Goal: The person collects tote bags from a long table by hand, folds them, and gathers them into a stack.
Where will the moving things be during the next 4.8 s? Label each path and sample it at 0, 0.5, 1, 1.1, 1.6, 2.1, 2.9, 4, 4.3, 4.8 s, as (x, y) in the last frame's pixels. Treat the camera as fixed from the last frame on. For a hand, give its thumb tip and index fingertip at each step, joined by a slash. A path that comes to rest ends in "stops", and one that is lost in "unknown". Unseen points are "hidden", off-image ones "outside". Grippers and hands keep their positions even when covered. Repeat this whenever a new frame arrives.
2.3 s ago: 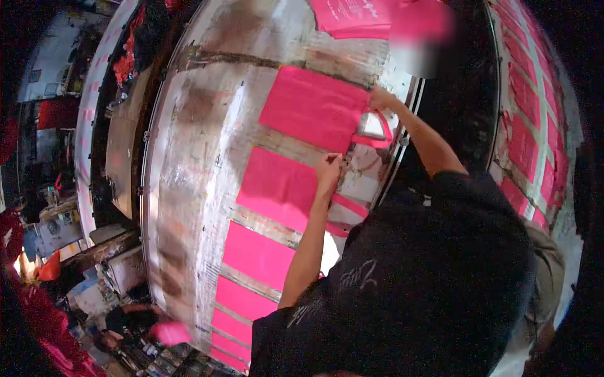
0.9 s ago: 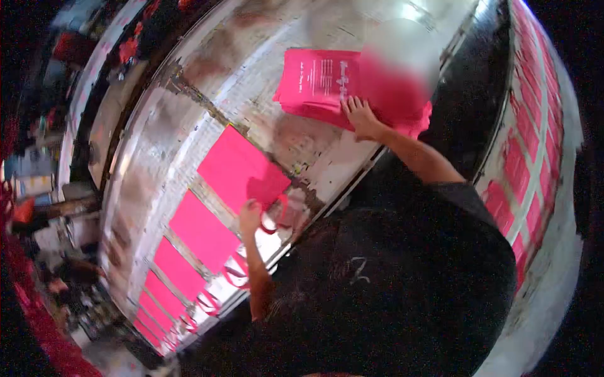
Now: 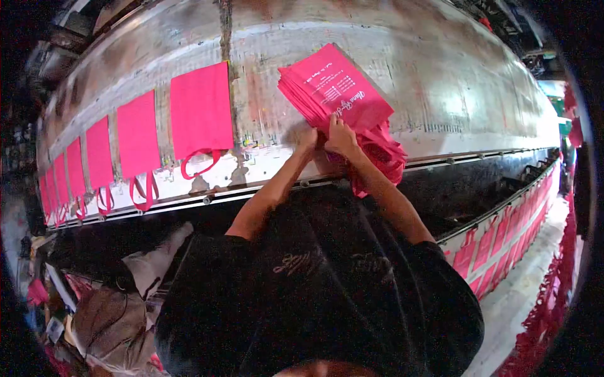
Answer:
stack of pink tote bags: (340, 102) (349, 88) (327, 93) (327, 93) (322, 85) (274, 87) (275, 87) (290, 85) (283, 85) (286, 103)
left hand: (319, 126)/(325, 130) (319, 115)/(318, 113) (317, 125)/(316, 118) (311, 115)/(312, 117) (307, 105)/(302, 101) (258, 117)/(254, 115) (262, 114)/(259, 111) (285, 103)/(264, 102) (275, 114)/(266, 109) (277, 135)/(267, 129)
right hand: (331, 139)/(336, 115) (365, 104)/(366, 77) (350, 110)/(348, 109) (357, 106)/(350, 107) (355, 93)/(351, 95) (320, 100)/(320, 105) (319, 87)/(323, 89) (323, 89)/(322, 92) (326, 83)/(327, 83) (320, 86)/(318, 86)

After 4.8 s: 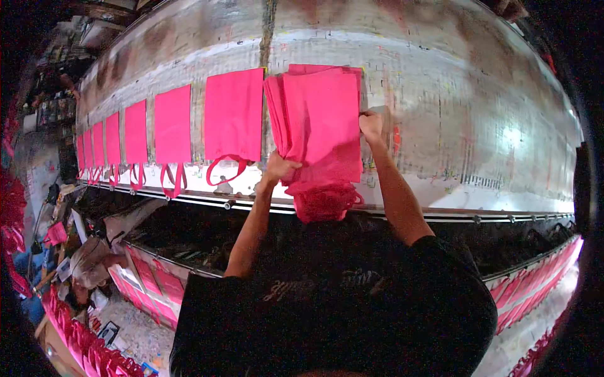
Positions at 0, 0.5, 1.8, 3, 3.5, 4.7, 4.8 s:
stack of pink tote bags: (316, 132) (318, 130) (297, 148) (409, 135) (411, 134) (422, 126) (416, 122)
left hand: (301, 164)/(293, 154) (296, 164)/(296, 166) (271, 170)/(283, 170) (379, 172)/(379, 171) (389, 168)/(391, 171) (410, 163)/(408, 163) (414, 159)/(413, 159)
right hand: (359, 113)/(358, 112) (365, 112)/(369, 113) (338, 156)/(336, 156) (444, 138)/(444, 139) (447, 138)/(448, 141) (445, 142)/(444, 137) (443, 145)/(442, 141)

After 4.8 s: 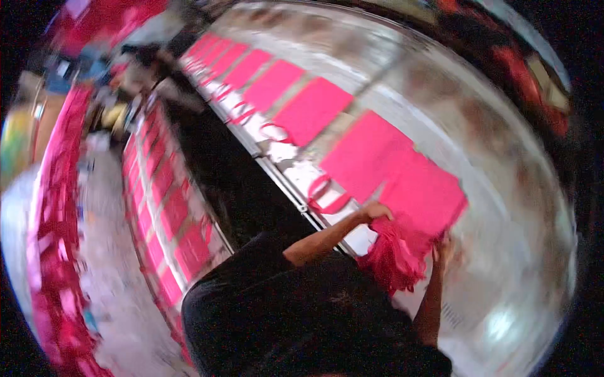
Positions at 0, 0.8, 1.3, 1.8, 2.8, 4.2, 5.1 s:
stack of pink tote bags: (420, 200) (425, 220) (470, 282) (456, 293) (464, 283) (466, 276) (464, 277)
left hand: (395, 217)/(395, 220) (386, 230)/(385, 226) (446, 296)/(445, 293) (434, 302)/(435, 299) (446, 302)/(445, 295) (443, 298)/(431, 288) (445, 295)/(444, 288)
right hand: (431, 240)/(433, 237) (439, 266)/(439, 266) (460, 300)/(459, 301) (477, 303)/(476, 304) (473, 301)/(474, 300) stops

